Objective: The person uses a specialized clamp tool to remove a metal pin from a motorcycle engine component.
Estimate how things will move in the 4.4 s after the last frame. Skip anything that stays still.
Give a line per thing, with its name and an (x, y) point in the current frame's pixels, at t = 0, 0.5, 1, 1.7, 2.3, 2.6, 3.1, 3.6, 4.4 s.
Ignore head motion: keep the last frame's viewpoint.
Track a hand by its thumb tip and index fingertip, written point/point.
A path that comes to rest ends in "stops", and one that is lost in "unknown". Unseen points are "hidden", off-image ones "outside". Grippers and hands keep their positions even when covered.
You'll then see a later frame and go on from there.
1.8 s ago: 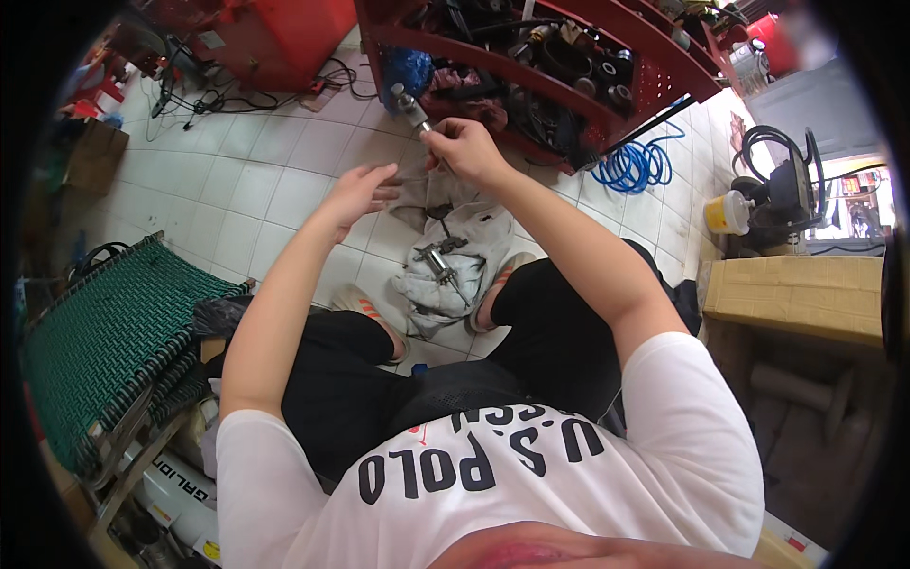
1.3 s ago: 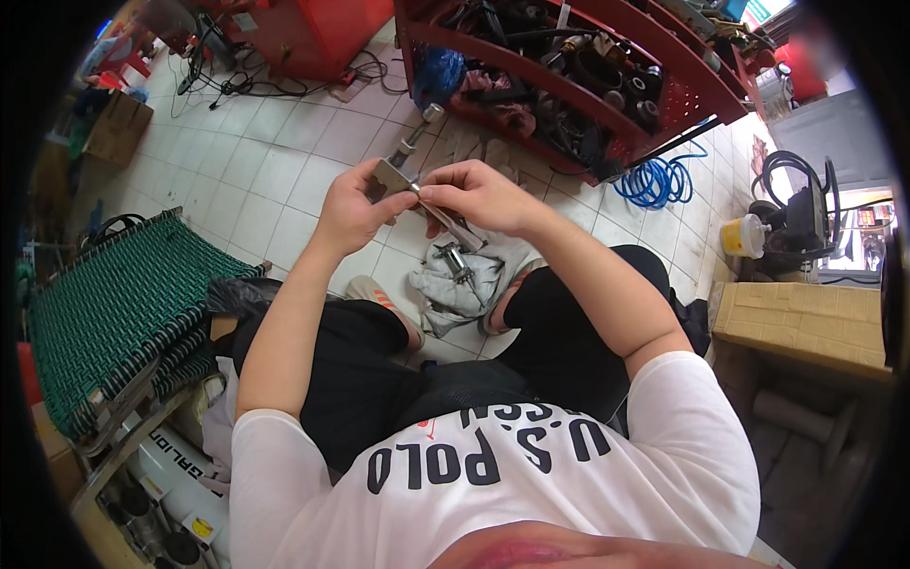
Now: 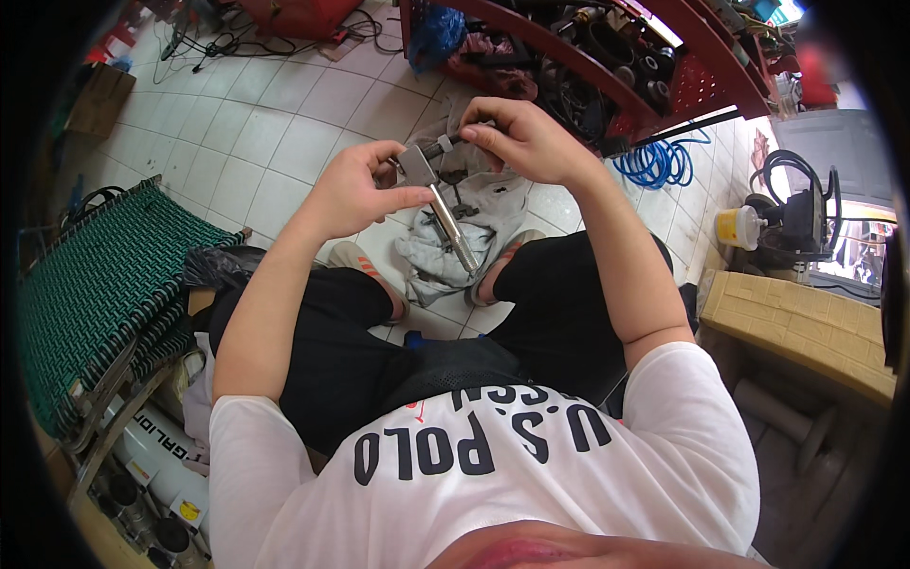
steel clamp tool with screw and handle: (421, 169) (401, 177) (401, 168) (407, 174) (409, 180) (417, 193) (417, 195) (416, 155) (404, 136)
left hand: (427, 198)/(416, 175) (399, 215)/(414, 170) (406, 199)/(406, 167) (409, 202)/(400, 175) (408, 207)/(394, 176) (414, 221)/(398, 187) (414, 223)/(400, 188) (400, 152)/(395, 133) (417, 158)/(419, 170)
right hand: (462, 134)/(467, 139) (461, 144)/(464, 130) (475, 133)/(471, 119) (462, 145)/(463, 136) (457, 161)/(461, 152) (441, 178)/(450, 182) (441, 197)/(450, 182) (443, 159)/(460, 138) (436, 142)/(444, 150)

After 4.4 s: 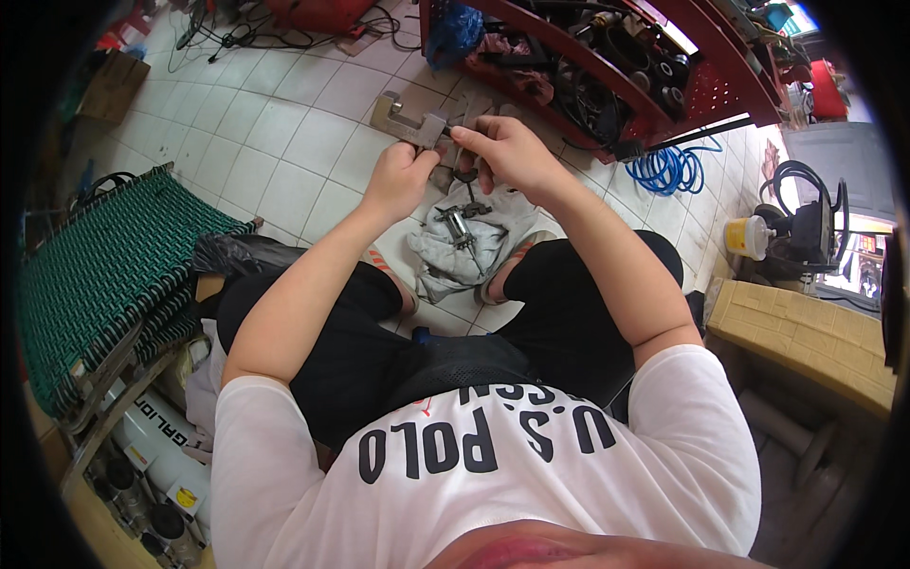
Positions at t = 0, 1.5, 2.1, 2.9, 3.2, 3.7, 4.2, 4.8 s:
left hand: (436, 151)/(437, 164) (426, 149)/(417, 169) stops
right hand: (456, 136)/(463, 144) (449, 143)/(456, 153) (455, 149)/(460, 126) (454, 153)/(457, 134) (450, 146)/(449, 159) (450, 144)/(452, 159) stops

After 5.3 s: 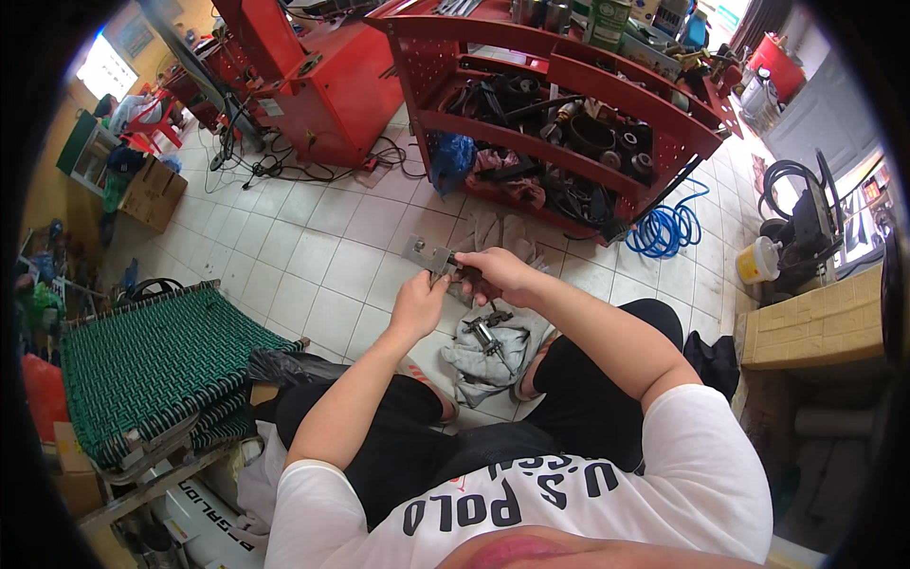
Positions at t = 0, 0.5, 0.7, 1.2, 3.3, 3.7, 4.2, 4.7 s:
steel clamp tool with screw and handle: (437, 260) (436, 261) (437, 258) (440, 261) (440, 264) (441, 261) (425, 258) (422, 291)
left hand: (447, 276)/(439, 288) (445, 276)/(437, 288) (446, 274)/(438, 286) (447, 276)/(437, 288) (447, 281)/(437, 290) (450, 278)/(440, 287) (391, 234)/(411, 232) (391, 260)/(393, 264)
right hand: (458, 256)/(459, 279) (456, 263)/(470, 273) (459, 255)/(463, 278) (463, 257)/(460, 279) (459, 261)/(462, 276) (457, 270)/(468, 271) (450, 284)/(463, 279) (443, 282)/(446, 251)

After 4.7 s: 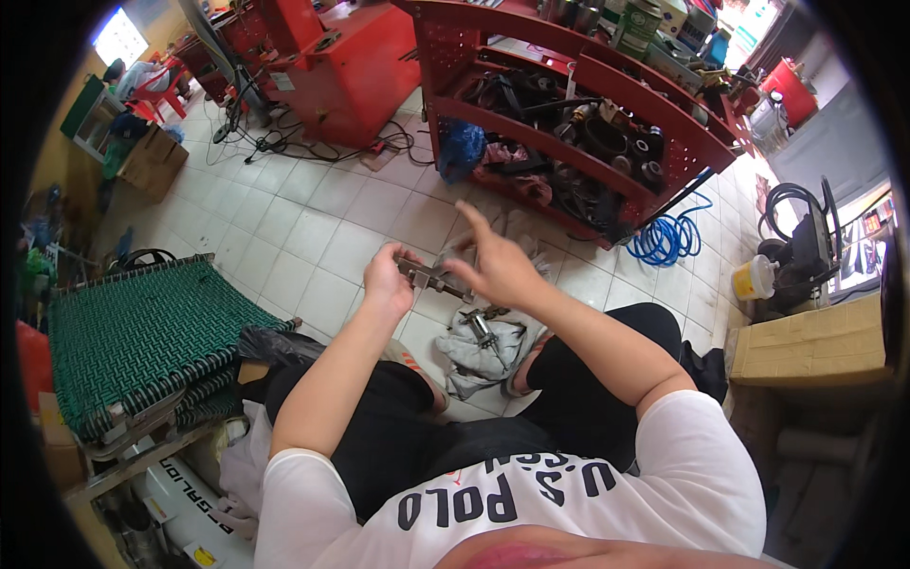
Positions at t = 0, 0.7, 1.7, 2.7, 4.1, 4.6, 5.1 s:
right hand: (451, 268)/(457, 238) (471, 252)/(491, 187) (442, 284)/(450, 286) (440, 289)/(441, 304) (440, 304)/(453, 295) (439, 303)/(452, 303) (440, 290)/(446, 318)

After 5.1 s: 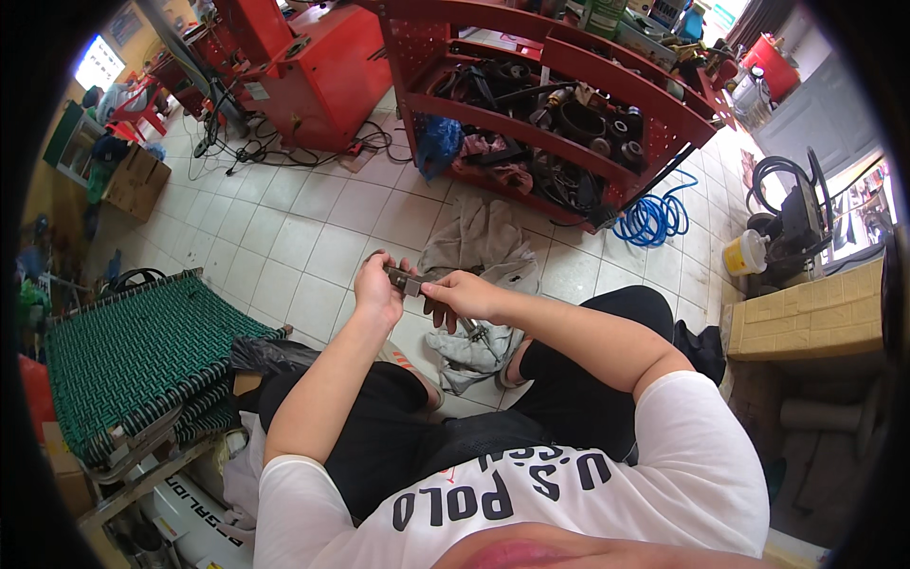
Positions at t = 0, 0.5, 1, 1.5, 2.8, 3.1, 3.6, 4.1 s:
steel clamp tool with screw and handle: (409, 284) (411, 285) (411, 286) (413, 286) (415, 253) (413, 251) (412, 253) (408, 261)
left hand: (386, 254)/(387, 255) (386, 255)/(387, 257) (386, 256)/(387, 258) (390, 253)/(391, 255) (395, 233)/(394, 225) (390, 232)/(390, 225) (389, 230)/(388, 233) (398, 233)/(386, 220)
right hand: (422, 286)/(430, 315) (418, 297)/(437, 300) (424, 281)/(432, 312) (429, 280)/(429, 310) (437, 248)/(437, 275) (429, 264)/(439, 258) (434, 257)/(443, 243) (433, 267)/(431, 271)

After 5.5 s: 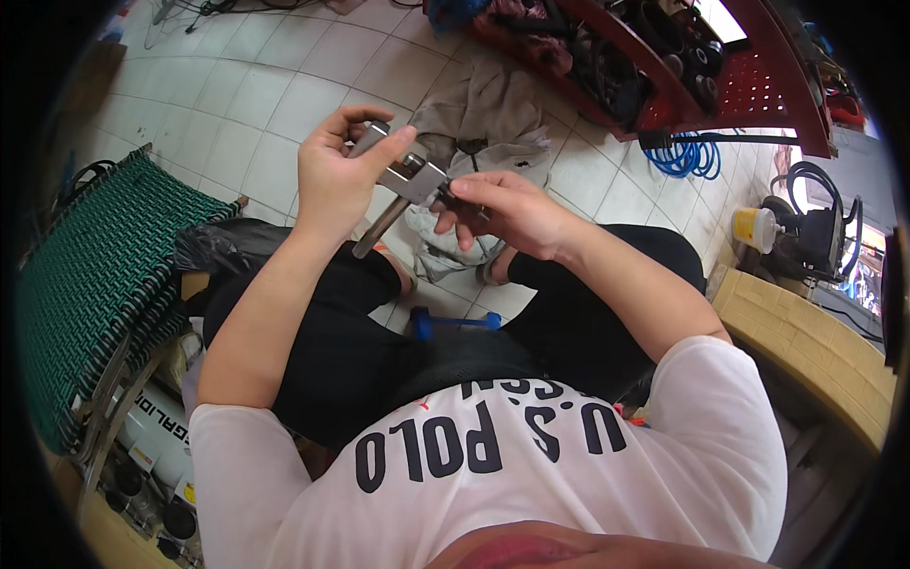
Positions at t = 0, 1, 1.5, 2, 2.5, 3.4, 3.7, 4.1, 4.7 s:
steel clamp tool with screw and handle: (412, 179) (426, 208) (423, 209) (426, 215) (429, 219) (428, 223) (430, 227) (434, 236) (432, 241)
left hand: (408, 134)/(391, 118) (409, 160)/(391, 139) (403, 158)/(388, 135) (408, 166)/(390, 141) (412, 172)/(392, 144) (406, 167)/(391, 146) (413, 170)/(398, 151) (411, 163)/(410, 145) (403, 154)/(410, 156)
right hand: (455, 186)/(438, 212) (469, 214)/(460, 233) (470, 216)/(458, 240) (472, 212)/(458, 247) (474, 219)/(453, 259) (472, 226)/(457, 265) (466, 243)/(458, 261) (462, 260)/(461, 271) (460, 242)/(441, 283)

